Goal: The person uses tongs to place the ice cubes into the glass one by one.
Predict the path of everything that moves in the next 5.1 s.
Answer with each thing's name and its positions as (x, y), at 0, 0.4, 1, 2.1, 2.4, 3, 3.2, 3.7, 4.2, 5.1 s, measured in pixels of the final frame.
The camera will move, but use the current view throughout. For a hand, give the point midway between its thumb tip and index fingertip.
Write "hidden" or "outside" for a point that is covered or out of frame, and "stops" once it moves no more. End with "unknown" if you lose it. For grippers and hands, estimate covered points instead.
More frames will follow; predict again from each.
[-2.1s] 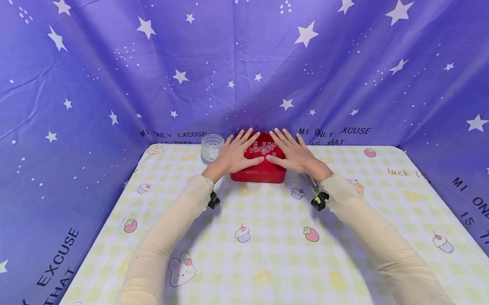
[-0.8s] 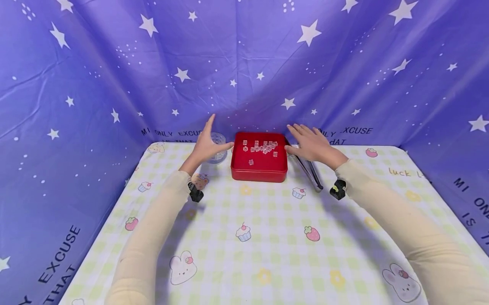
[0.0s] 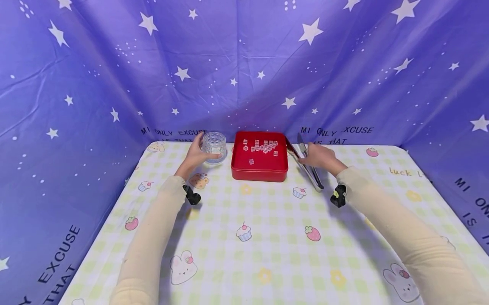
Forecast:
clear textured glass: (215, 147) (214, 147) (213, 147) (259, 170) (266, 182) (267, 192) stops
metal tongs: (306, 164) (305, 162) (306, 163) (305, 163) (305, 162) (310, 154) (312, 143) (312, 126) (300, 113) (293, 112)
left hand: (217, 143) (219, 144) (219, 144) (266, 167) (273, 180) (276, 191) stops
right hand: (310, 160) (311, 164) (310, 163) (310, 162) (310, 163) (316, 158) (319, 150) (321, 127) (313, 116) (298, 112)

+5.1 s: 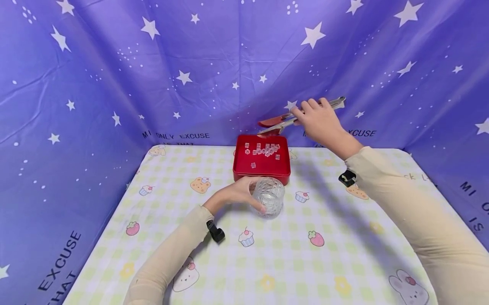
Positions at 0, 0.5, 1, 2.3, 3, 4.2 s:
metal tongs: (299, 117) (289, 129) (283, 138) (278, 142) (278, 142) (307, 120)
small clear ice cube: (253, 165) (253, 165) (253, 165) (254, 164) (254, 163) (265, 135)
right hand: (300, 115) (287, 130) (283, 140) (279, 145) (282, 143) (310, 117)

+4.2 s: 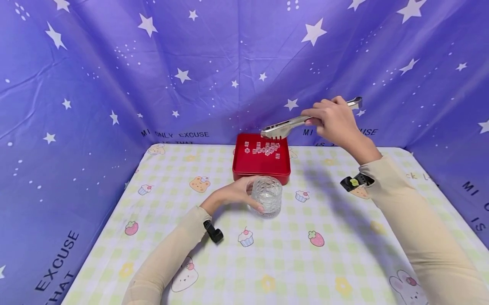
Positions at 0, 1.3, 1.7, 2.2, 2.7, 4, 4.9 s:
metal tongs: (308, 119) (309, 136) (310, 142) (310, 146) (308, 144) (305, 123) (285, 117)
small clear ice cube: (264, 135) (263, 156) (266, 165) (267, 168) hidden hidden hidden
right hand: (311, 116) (312, 136) (312, 142) (312, 147) (310, 146) (308, 121) (288, 117)

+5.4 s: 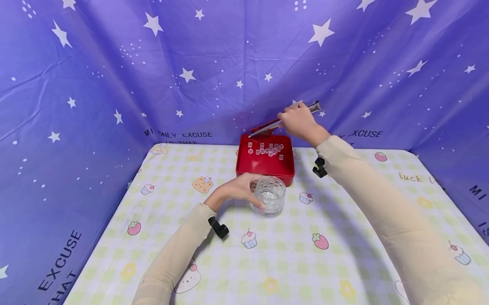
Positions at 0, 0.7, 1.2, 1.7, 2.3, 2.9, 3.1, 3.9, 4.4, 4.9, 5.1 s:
metal tongs: (284, 121) (274, 131) (272, 131) (271, 134) (272, 135) (270, 138) (271, 139) (272, 133) (286, 116) (304, 114) (308, 118)
small clear ice cube: (251, 152) (251, 152) (251, 152) hidden hidden hidden (246, 154) (243, 146) (246, 125) (260, 123) (263, 131)
right hand: (286, 122) (278, 135) (275, 136) (275, 139) (273, 141) (274, 142) (275, 143) (279, 134) (288, 113) (307, 111) (312, 117)

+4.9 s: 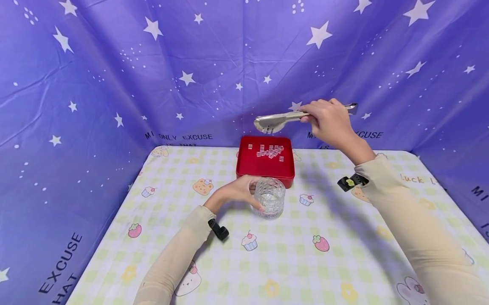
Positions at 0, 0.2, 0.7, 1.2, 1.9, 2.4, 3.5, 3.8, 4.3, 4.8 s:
metal tongs: (303, 115) (307, 120) (308, 133) (305, 138) (303, 141) (303, 144) (304, 140) (306, 132) (306, 125) (305, 118)
small clear ice cube: (258, 125) (261, 133) (264, 150) (260, 157) hidden hidden hidden hidden hidden hidden
right hand: (306, 112) (311, 118) (312, 132) (309, 139) (307, 143) (307, 146) (309, 141) (309, 132) (311, 124) (310, 117)

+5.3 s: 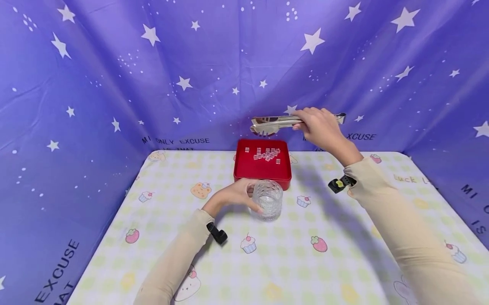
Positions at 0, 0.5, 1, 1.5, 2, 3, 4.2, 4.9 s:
metal tongs: (296, 121) (295, 123) (287, 127) (281, 136) (277, 139) (275, 143) (277, 148) (277, 149)
right hand: (298, 121) (297, 121) (289, 128) (287, 136) (281, 141) (279, 145) (281, 151) (282, 150)

